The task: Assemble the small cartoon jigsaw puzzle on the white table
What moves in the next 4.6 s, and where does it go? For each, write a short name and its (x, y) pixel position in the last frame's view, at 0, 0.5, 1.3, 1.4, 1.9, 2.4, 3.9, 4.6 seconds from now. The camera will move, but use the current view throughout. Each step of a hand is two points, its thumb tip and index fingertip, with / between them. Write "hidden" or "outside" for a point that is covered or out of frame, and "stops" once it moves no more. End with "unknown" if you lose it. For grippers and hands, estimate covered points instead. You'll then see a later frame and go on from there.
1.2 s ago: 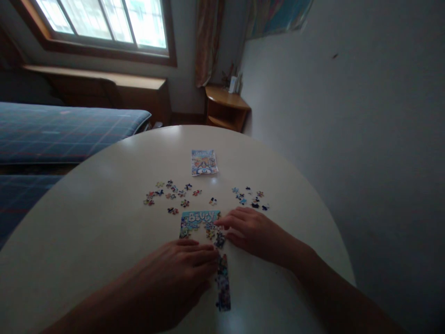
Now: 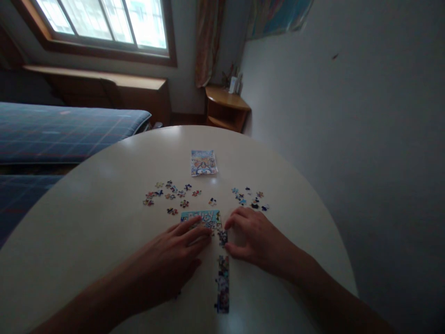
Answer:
long strip of joined jigsaw pieces: (223, 284) (223, 284) (223, 284) (223, 284) (221, 282) (222, 270) (224, 266) (223, 263)
left hand: (195, 254)/(214, 246) (192, 255)/(216, 242) (207, 259)/(218, 236) (208, 259)/(219, 235) (205, 256)/(218, 236) (204, 259)/(219, 238) (194, 273)/(230, 253) (194, 268)/(228, 252)
right hand: (229, 246)/(226, 233) (228, 244)/(226, 232) (227, 242)/(224, 231) (227, 242)/(224, 232) (226, 268)/(229, 238) (224, 251)/(227, 232) (225, 250)/(225, 244) (225, 243)/(225, 243)

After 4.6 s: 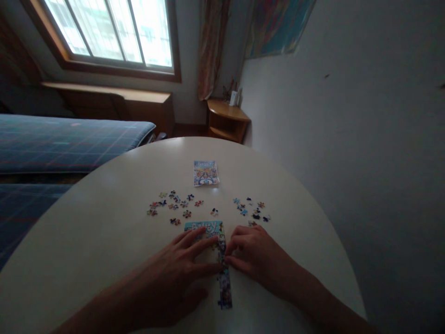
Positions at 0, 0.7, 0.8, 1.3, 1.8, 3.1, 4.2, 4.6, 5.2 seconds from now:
long strip of joined jigsaw pieces: (225, 282) (225, 283) (226, 281) (226, 281) (225, 293) stops
left hand: (196, 287)/(230, 270) (198, 284)/(227, 273) (199, 283)/(226, 273) (199, 273)/(227, 262) (200, 251)/(216, 250) (183, 239)/(192, 214) (176, 208)/(180, 200) (168, 210)/(170, 196) (166, 203)/(171, 195)
right hand: (227, 260)/(226, 260) (228, 254)/(227, 250) (227, 254)/(226, 249) (227, 253)/(224, 243) (223, 261)/(218, 241) (227, 240)/(225, 212) (236, 206)/(234, 198) (243, 197)/(241, 192) (256, 195)/(253, 191)

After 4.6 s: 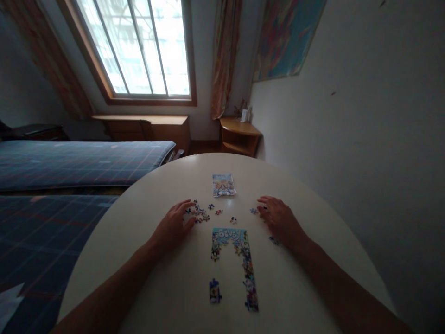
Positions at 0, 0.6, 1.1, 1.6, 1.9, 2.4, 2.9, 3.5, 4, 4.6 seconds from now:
multicolored jigsaw edge piece: hidden hidden hidden hidden hidden hidden (181, 214) (180, 218) (183, 212) (215, 271)
left hand: (193, 217)/(194, 205) (191, 211)/(194, 204) (200, 214)/(203, 214) (201, 215)/(202, 213) (204, 216)/(208, 211) (219, 240)/(214, 244) (206, 259)/(210, 254) (186, 220)/(186, 221) (181, 212)/(181, 214) (199, 255)/(199, 252)
right hand: (260, 207)/(257, 203) (272, 205)/(269, 203) (271, 208)/(269, 205) (267, 208)/(265, 205) (261, 211)/(259, 207) (219, 250)/(217, 243) (220, 264)/(220, 264) (183, 303)/(181, 298) (179, 301)/(181, 302) (218, 264)/(217, 264)

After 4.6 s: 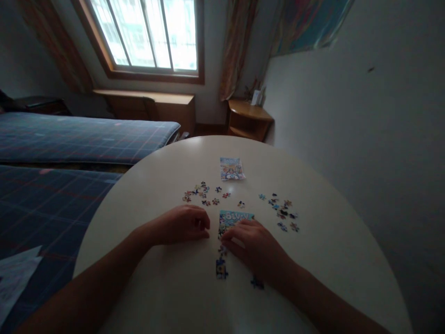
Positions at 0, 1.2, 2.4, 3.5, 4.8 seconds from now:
blue jigsaw edge piece: (282, 226) (282, 226) (282, 226) (281, 226) (232, 254)
left hand: (206, 234)/(206, 232) (217, 243)/(223, 218) (206, 217)/(209, 203) (187, 199)/(187, 199) (218, 244)/(228, 221)
right hand: (224, 244)/(224, 245) (224, 276)/(231, 260) (288, 218)/(288, 220) (286, 226)/(287, 226) (239, 255)/(237, 256)

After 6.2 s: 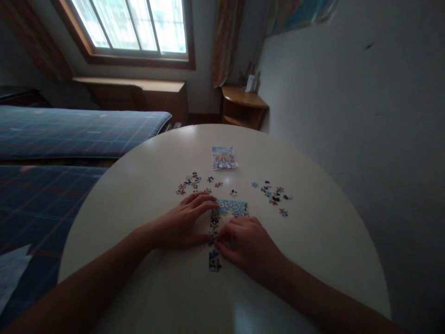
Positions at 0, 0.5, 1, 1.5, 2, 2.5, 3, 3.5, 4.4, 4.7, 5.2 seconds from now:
left hand: (208, 238)/(220, 209) (204, 225)/(214, 203) (203, 222)/(217, 208) (204, 226)/(216, 211) (207, 269)/(224, 215) (207, 264)/(224, 213) (207, 243)/(221, 208) (208, 244)/(221, 207) (187, 197)/(190, 184) (180, 191)/(183, 189) (180, 190)/(182, 190)
right hand: (218, 244)/(220, 243) (222, 245)/(222, 243) (217, 247)/(217, 237) (221, 247)/(213, 237) (223, 250)/(220, 242) (214, 274)/(219, 258) (213, 273)/(217, 258) (213, 267)/(217, 263) (209, 267)/(211, 263) (211, 267)/(211, 261) (217, 262)/(216, 251)

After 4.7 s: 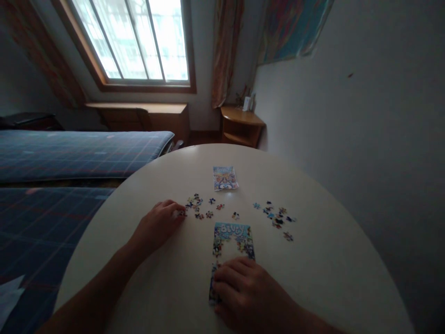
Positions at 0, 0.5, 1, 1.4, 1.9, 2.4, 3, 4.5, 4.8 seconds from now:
short dark blue jigsaw corner section: (213, 293) (215, 290) (215, 303) stops
blue jigsaw edge piece: hidden (214, 276) (214, 287) stops
pinkish jigsaw piece: (180, 213) (181, 213) (183, 212) (183, 213) (189, 222) stops
left hand: (182, 214)/(184, 212) (182, 213)/(184, 213) (179, 214)/(180, 211) (178, 215)/(179, 213) (184, 221)/(185, 221) (181, 210)/(183, 208) (177, 208)/(183, 204) (177, 213)/(191, 199) (177, 212)/(187, 194)
right hand: (214, 303)/(214, 296) (220, 298)/(219, 284) (224, 311)/(215, 286) (235, 282)/(224, 266) (239, 275)/(227, 264) (242, 267)/(231, 258) (251, 246)/(241, 238) stops

